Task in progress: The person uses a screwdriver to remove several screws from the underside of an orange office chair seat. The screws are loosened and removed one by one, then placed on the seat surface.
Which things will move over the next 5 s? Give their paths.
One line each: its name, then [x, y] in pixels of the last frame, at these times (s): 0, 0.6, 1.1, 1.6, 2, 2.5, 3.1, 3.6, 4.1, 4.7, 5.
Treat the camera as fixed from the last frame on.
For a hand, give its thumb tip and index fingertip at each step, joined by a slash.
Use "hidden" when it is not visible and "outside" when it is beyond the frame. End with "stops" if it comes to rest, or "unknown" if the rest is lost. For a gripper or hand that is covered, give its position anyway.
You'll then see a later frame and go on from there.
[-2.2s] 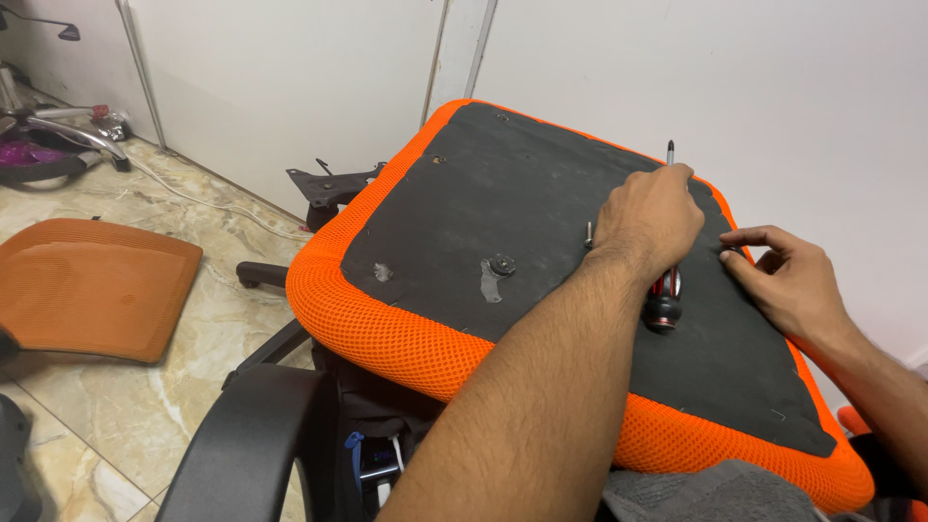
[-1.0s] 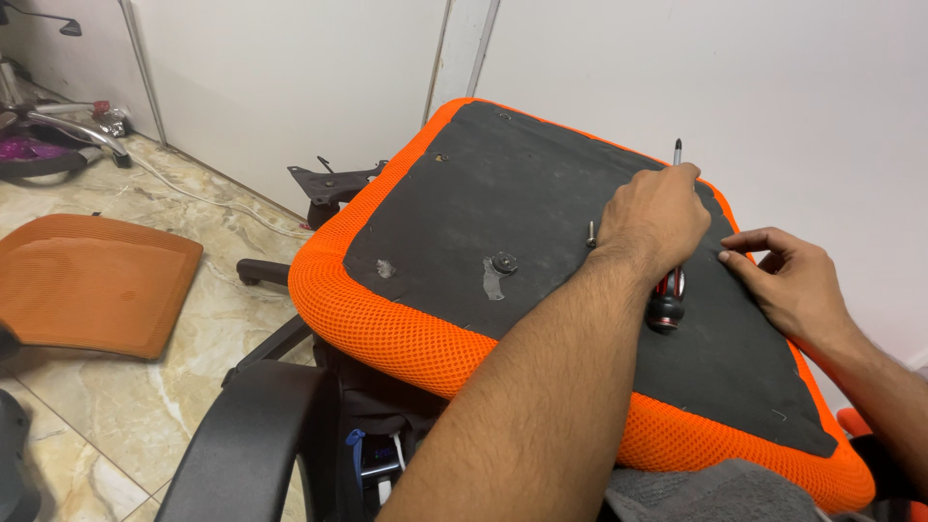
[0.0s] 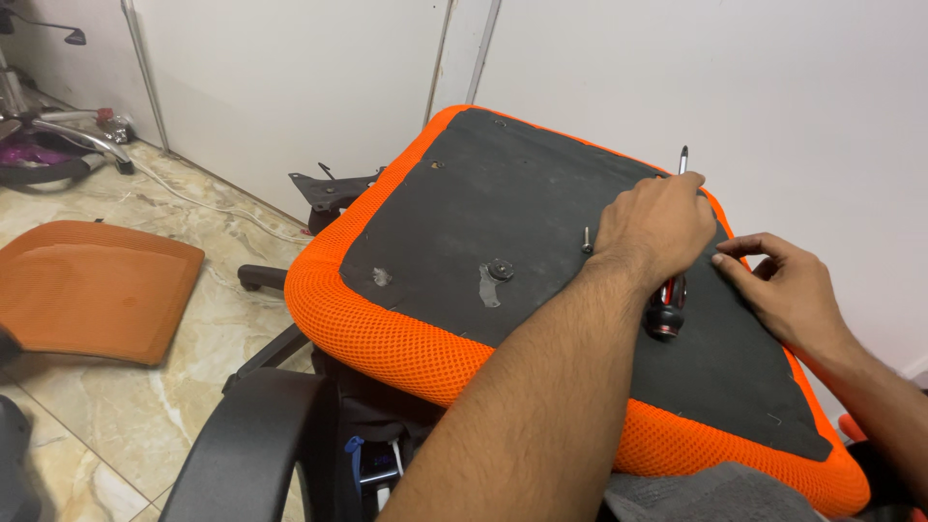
red and black screwdriver: [671, 261] [728, 237] [763, 248] [818, 253] [843, 223] [842, 221] [846, 229] [851, 227] [851, 212] stops
left hand: [686, 205]/[692, 187] [740, 174]/[728, 142] [748, 181]/[739, 155] [736, 256]/[713, 196] [751, 301]/[751, 270] [730, 285]/[733, 275] [729, 290]/[732, 275] [733, 291]/[737, 269] [729, 286]/[732, 270] stops
right hand: [722, 264]/[723, 250] [716, 280]/[759, 204] [726, 276]/[774, 208] [769, 240]/[777, 225] [815, 220]/[834, 200] [830, 208]/[859, 185] [874, 204]/[895, 193] [881, 192]/[901, 183] [847, 207]/[911, 174] [869, 203]/outside [873, 202]/outside

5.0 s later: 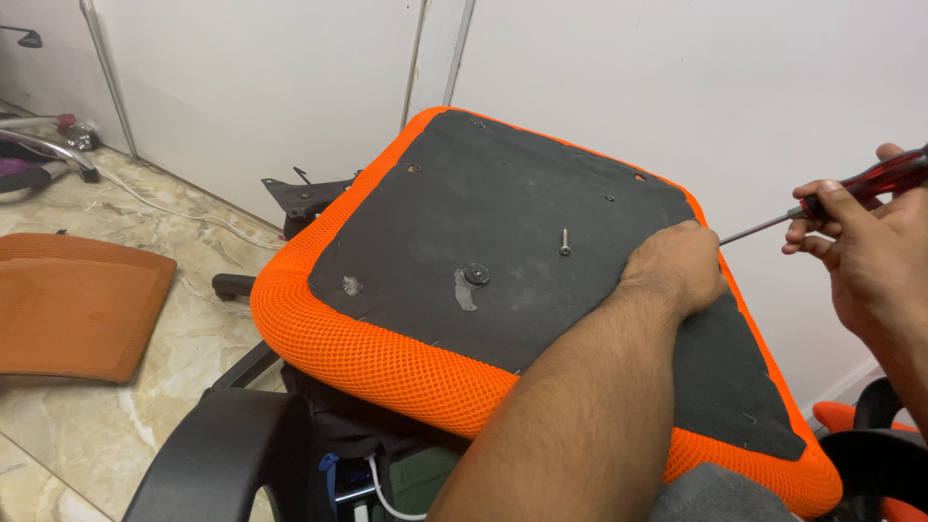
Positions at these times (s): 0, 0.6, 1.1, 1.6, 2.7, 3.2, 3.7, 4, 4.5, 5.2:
red and black screwdriver: [816, 204] [838, 185] [836, 166] [835, 158] [813, 159] [810, 149] [808, 153] [817, 151] [795, 256] [723, 255]
left hand: [701, 277]/[700, 266] [699, 270]/[700, 238] [695, 273]/[701, 235] [698, 278]/[704, 235] [696, 281]/[701, 238] [690, 284]/[697, 240] [694, 279]/[697, 250] [692, 266]/[689, 261] [693, 264]/[687, 256] [754, 259]/[700, 223]
right hand: [833, 195]/[894, 160] [825, 180]/[881, 145] [812, 167]/[832, 151] [816, 168]/[835, 147] [795, 171]/[892, 97] [795, 159]/[872, 83] [797, 160]/[856, 93] [819, 158]/[880, 86] [803, 223]/[831, 208] [734, 233]/[741, 213]

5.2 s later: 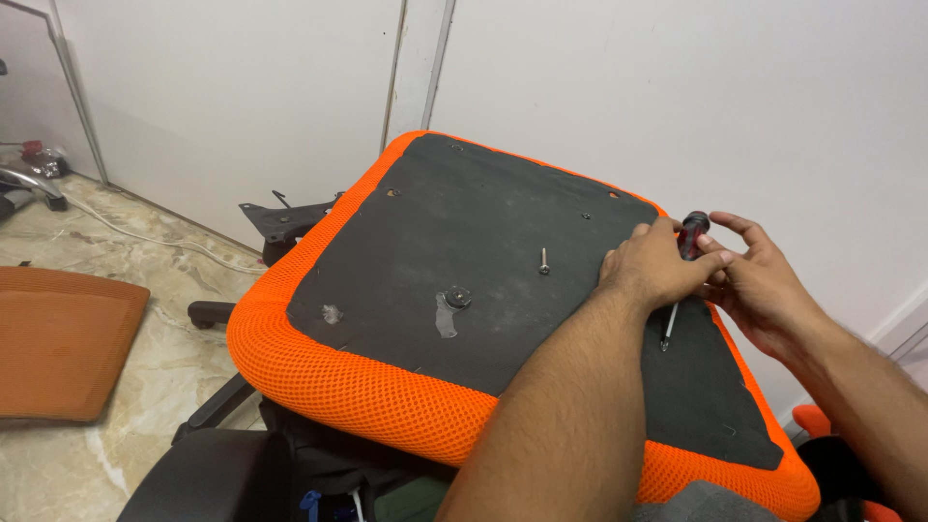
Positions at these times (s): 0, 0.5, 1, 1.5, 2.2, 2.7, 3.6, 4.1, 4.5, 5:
red and black screwdriver: [680, 276] [659, 273] [638, 270] stops
black screw: hidden hidden hidden hidden [591, 319] [614, 326] hidden hidden hidden hidden
left hand: [726, 266]/[674, 232] [666, 269]/[653, 240] [665, 276]/[655, 254] [662, 279]/[657, 256] [586, 304]/[583, 245] [601, 337]/[602, 307] [584, 259]/[578, 242] [594, 261]/[578, 237] [585, 269]/[591, 255] [599, 280]/[601, 264]
right hand: [706, 242]/[712, 222] [678, 261]/[677, 249] [679, 266]/[680, 253] [675, 266]/[676, 247] [672, 262]/[671, 250] [674, 266]/[671, 254] [673, 263]/[676, 250] [671, 265]/[675, 253] [672, 268]/[679, 253] [671, 265]/[669, 254]

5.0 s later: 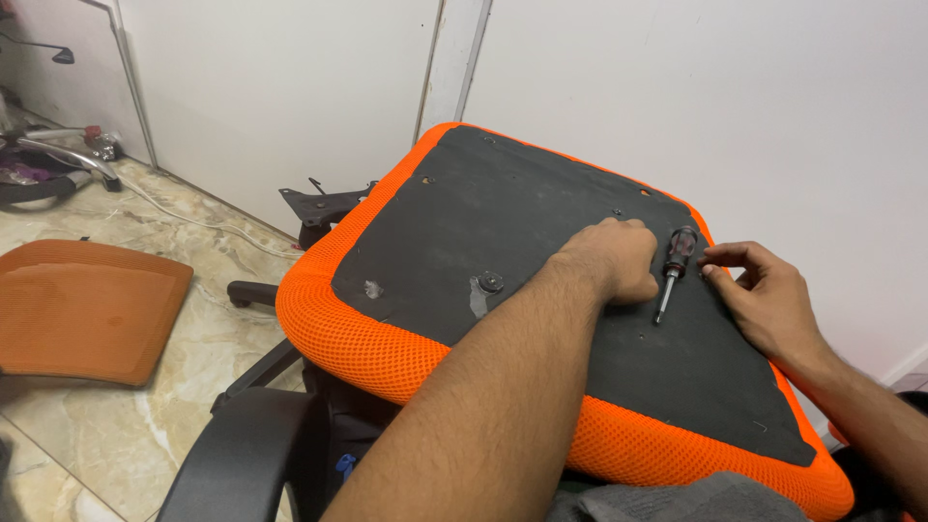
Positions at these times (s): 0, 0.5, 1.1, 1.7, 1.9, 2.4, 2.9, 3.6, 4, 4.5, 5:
left hand: [632, 280]/[635, 265] [626, 265]/[638, 257] [624, 261]/[626, 251] [622, 257]/[619, 250] [619, 258]/[617, 252] [623, 267]/[617, 262] [622, 260]/[615, 258] [637, 283]/[622, 269] [644, 265]/[629, 256] [628, 242]/[626, 232] [614, 246]/[624, 234]

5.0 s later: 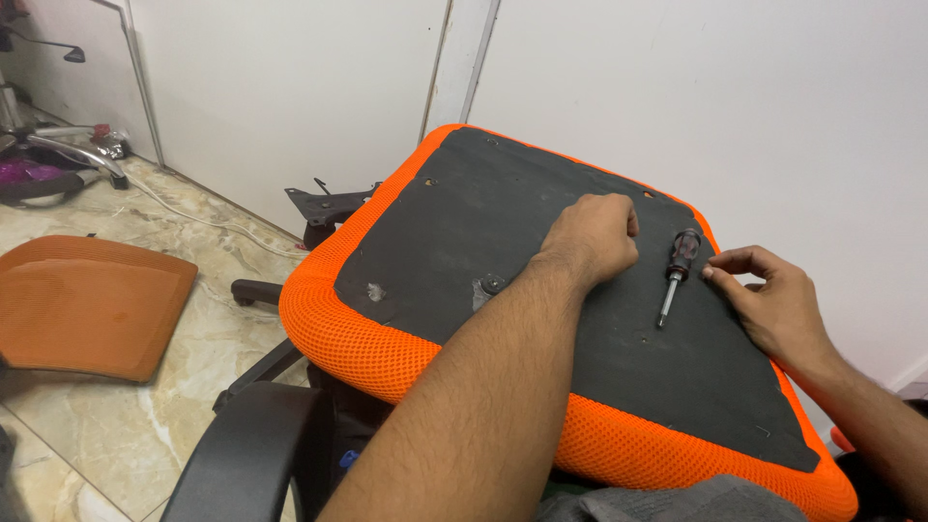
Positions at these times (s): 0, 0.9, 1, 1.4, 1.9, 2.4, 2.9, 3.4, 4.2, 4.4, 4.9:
silver screw: hidden hidden hidden [641, 252] [657, 279] hidden hidden hidden hidden hidden hidden
left hand: [617, 246]/[628, 235] [613, 240]/[629, 227] [617, 238]/[632, 229] [634, 254]/[646, 247] [647, 282]/[653, 277] [664, 299]/[667, 276] [640, 273]/[660, 275] [639, 273]/[646, 270] [642, 272]/[638, 269] stops

